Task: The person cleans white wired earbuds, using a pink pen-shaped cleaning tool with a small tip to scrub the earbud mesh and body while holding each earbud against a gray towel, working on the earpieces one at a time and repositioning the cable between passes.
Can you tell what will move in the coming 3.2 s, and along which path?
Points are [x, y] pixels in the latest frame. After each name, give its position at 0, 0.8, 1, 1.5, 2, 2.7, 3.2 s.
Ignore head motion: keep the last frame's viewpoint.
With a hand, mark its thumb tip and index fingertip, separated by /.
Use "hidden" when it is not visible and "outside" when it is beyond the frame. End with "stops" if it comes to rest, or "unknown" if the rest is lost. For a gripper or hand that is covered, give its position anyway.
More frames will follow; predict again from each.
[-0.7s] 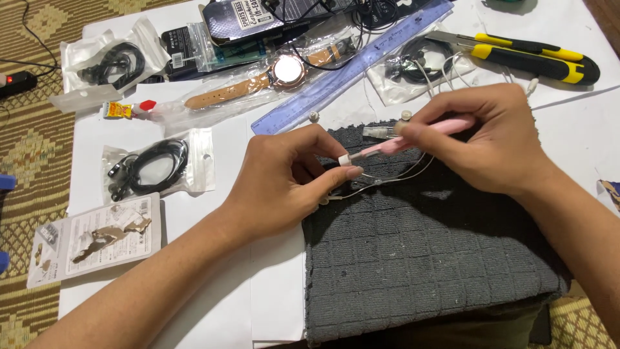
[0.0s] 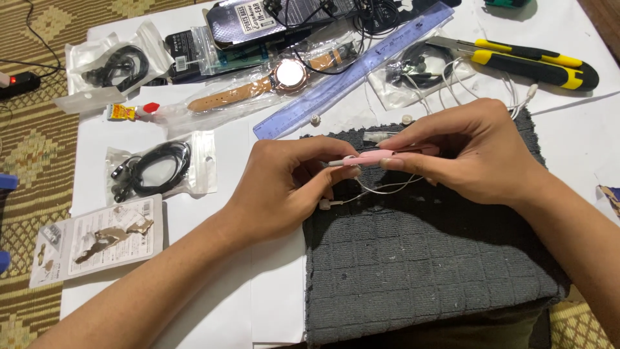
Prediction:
pink pen-shaped cleaning tool: [380, 156] [397, 142] [401, 145] [395, 138] [394, 148] stops
white wired earbuds: [351, 167] [341, 154] [340, 156] [339, 156] [340, 155] [335, 147] [327, 145]
left hand: [338, 177]/[360, 160] [346, 170]/[348, 158] [349, 172]/[342, 161] [344, 173]/[339, 159] [347, 171]/[342, 162] [337, 159]/[341, 147] [329, 160]/[337, 142]
right hand: [396, 167]/[388, 147] [409, 152]/[400, 132] [410, 158]/[403, 137] [405, 146]/[401, 134] [393, 145]/[379, 135] [387, 174]/[372, 142] [385, 162]/[369, 151]

